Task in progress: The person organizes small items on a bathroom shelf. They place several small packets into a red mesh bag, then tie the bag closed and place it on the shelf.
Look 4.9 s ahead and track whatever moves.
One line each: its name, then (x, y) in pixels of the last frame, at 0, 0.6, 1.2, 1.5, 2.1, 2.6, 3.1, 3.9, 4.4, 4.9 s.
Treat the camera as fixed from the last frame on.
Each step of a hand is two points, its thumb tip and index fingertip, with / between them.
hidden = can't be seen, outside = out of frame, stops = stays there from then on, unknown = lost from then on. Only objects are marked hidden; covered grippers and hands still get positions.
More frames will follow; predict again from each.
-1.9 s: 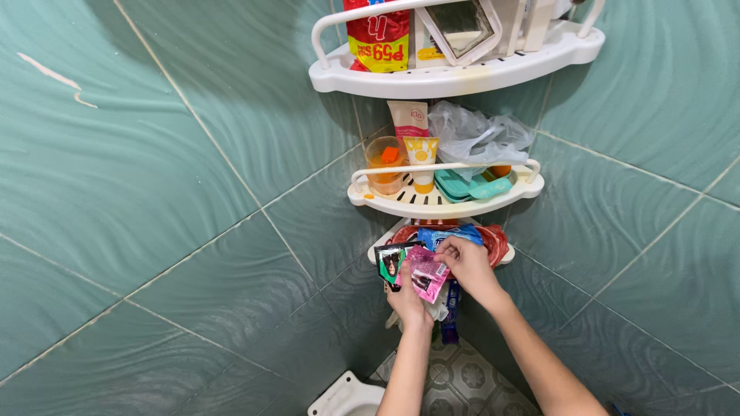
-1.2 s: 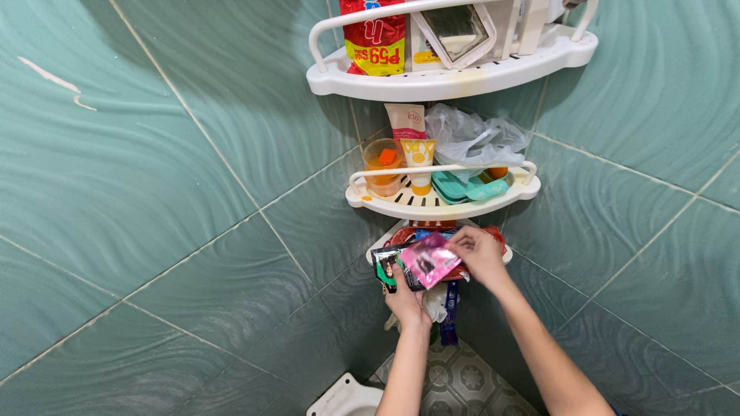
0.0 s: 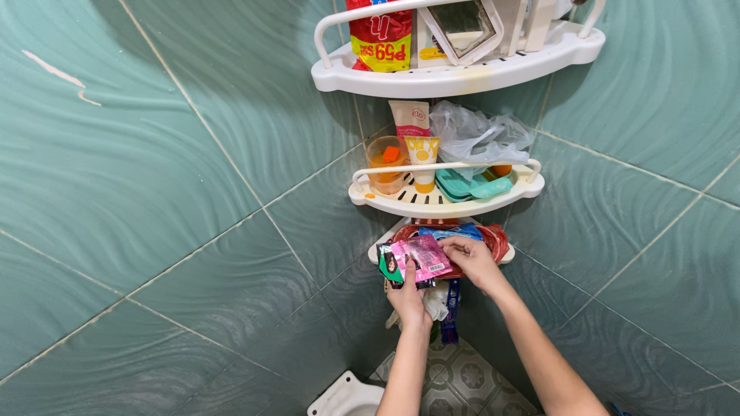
pink sachet: (422, 258) (421, 259) (420, 259) (421, 258) (423, 258) (425, 252) (454, 246) (448, 243) stops
black keratin sachet: (421, 282) (422, 283) (421, 283) (423, 284) (424, 283) (421, 279) (418, 267) stops
right hand: (445, 250)/(436, 245) (462, 239)/(462, 233) (471, 249)/(465, 242) (468, 259)/(461, 247) (453, 250)/(452, 241) (445, 253)/(446, 252) (465, 254)/(480, 228) (438, 279)/(436, 247) (442, 261)/(436, 250) (426, 260)/(427, 239)

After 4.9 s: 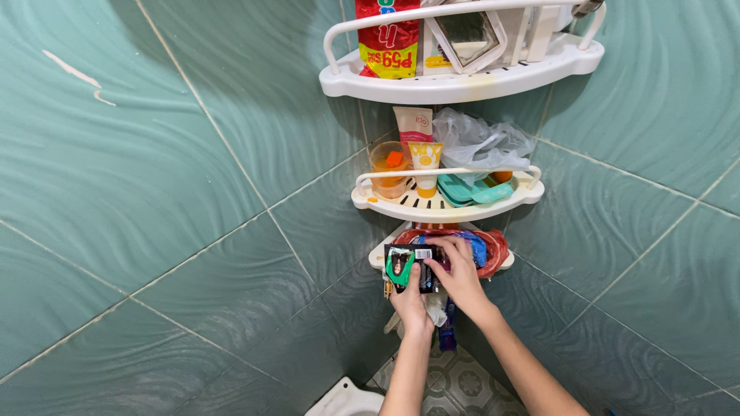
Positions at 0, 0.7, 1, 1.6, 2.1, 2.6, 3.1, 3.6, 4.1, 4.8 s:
green and black sachet with a woman's picture: (400, 267) (423, 242) (448, 238) (454, 245) (454, 248) (453, 252) hidden hidden hidden hidden
black keratin sachet: (422, 269) (414, 268) (413, 269) (413, 268) (416, 269) (475, 248) (442, 257) (440, 254) (436, 251) (439, 246)
left hand: (417, 266)/(409, 259) (421, 266)/(415, 262) (419, 266)/(410, 260) (415, 266)/(410, 262) (402, 265)/(408, 261) (364, 276)/(410, 254) (362, 274)/(406, 252) (378, 270)/(404, 255) (404, 277)/(402, 261) (448, 258)/(446, 252)
right hand: (427, 262)/(428, 241) (435, 243)/(440, 233) (461, 241)/(474, 228) (458, 261)/(455, 249) (432, 261)/(435, 242) (467, 243)/(467, 236) (459, 280)/(454, 268) (462, 278)/(448, 259) (460, 274)/(450, 258) (461, 275)/(458, 266)

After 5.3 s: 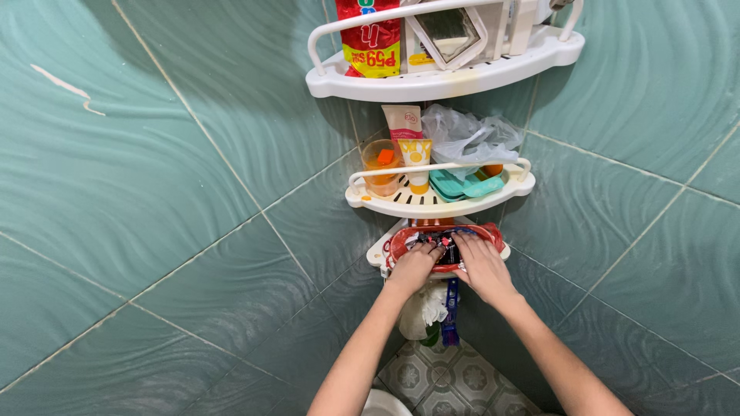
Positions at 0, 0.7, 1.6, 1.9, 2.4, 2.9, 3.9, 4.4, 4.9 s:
left hand: (430, 263)/(441, 247) (434, 265)/(439, 257) (434, 272)/(438, 256) (433, 271)/(438, 255) (435, 269)/(440, 255) (434, 269)/(440, 256) (453, 265)/(455, 259) (451, 266)/(453, 260) (449, 260)/(451, 255)
right hand: (455, 270)/(457, 234) (458, 272)/(457, 248) (466, 271)/(467, 253) (465, 263)/(463, 254) (466, 264)/(463, 251) (470, 272)/(467, 266) (471, 264)/(478, 257) (463, 263)/(461, 270) (481, 267)/(475, 274)

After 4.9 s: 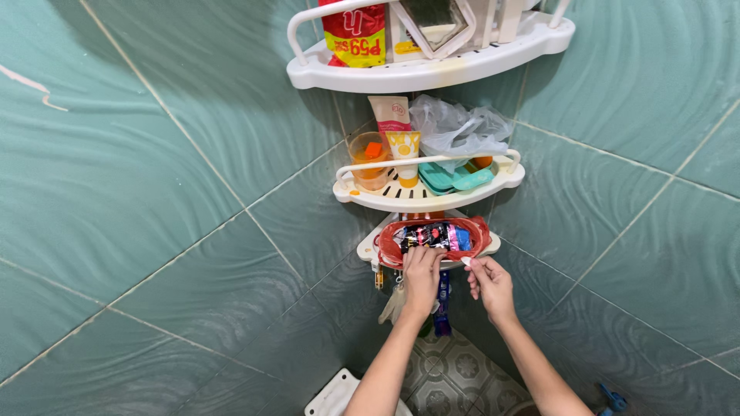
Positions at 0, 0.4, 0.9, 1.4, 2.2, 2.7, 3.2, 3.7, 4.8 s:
left hand: (441, 256)/(443, 252) (443, 260)/(445, 254) (442, 263)/(444, 256) (443, 264)/(445, 257) (442, 264)/(442, 257) (441, 264)/(440, 258) (423, 245)/(424, 238) (426, 245)/(434, 232) (449, 258)/(425, 233)
right hand: (474, 262)/(468, 269) (485, 242)/(481, 246) (441, 237)/(437, 229) (449, 243)/(435, 225) (444, 243)/(437, 232) (441, 247)/(436, 235) (450, 269)/(442, 253) (445, 266)/(441, 249) (455, 266)/(449, 226)

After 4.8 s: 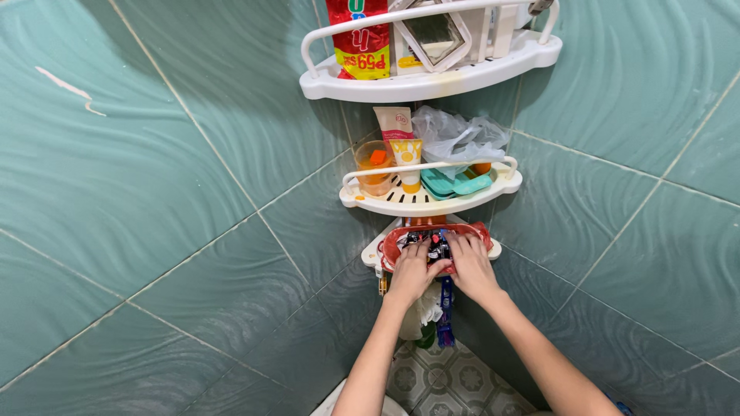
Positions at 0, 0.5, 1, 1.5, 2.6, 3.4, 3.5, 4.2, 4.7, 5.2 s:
left hand: (448, 262)/(426, 239) (452, 287)/(437, 244) (428, 270)/(431, 251) (428, 268)/(431, 248) (380, 254)/(385, 253) (447, 276)/(442, 266) (441, 277)/(439, 265) (430, 274)/(433, 265) (430, 274)/(433, 265) (427, 276)/(426, 265)
right hand: (454, 270)/(448, 231) (455, 268)/(444, 238) (459, 273)/(447, 261) (459, 268)/(444, 253) (459, 269)/(451, 257) (457, 271)/(453, 255) (458, 271)/(452, 251) (490, 242)/(484, 240) (499, 233)/(496, 230) (449, 279)/(453, 267)

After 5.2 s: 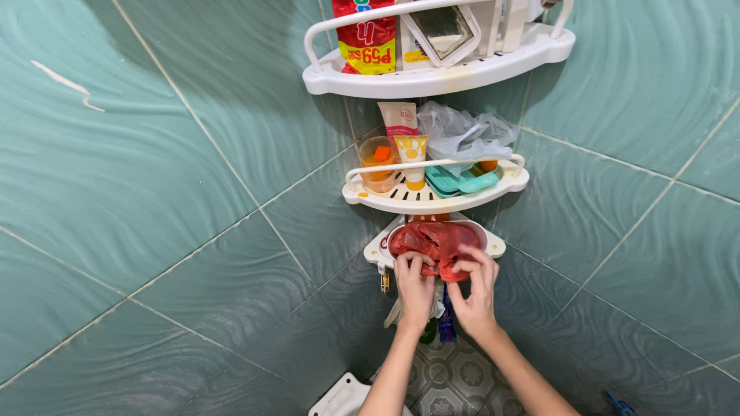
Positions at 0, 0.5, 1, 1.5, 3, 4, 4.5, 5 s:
red bag: (438, 245) (436, 245) (424, 242) (435, 239) stops
left hand: (429, 274)/(428, 263) (428, 265)/(419, 267) (379, 245)/(374, 225) (423, 244)/(390, 218) (428, 246)/(425, 240) (445, 256)/(428, 223) (438, 247)/(441, 236) (435, 246)/(437, 237)
right hand: (452, 279)/(457, 267) (474, 242)/(468, 235) (451, 250)/(455, 228) (466, 225)/(454, 226) (451, 241)/(448, 228) (450, 242)/(451, 226) (442, 256)/(452, 223) (451, 269)/(466, 220)

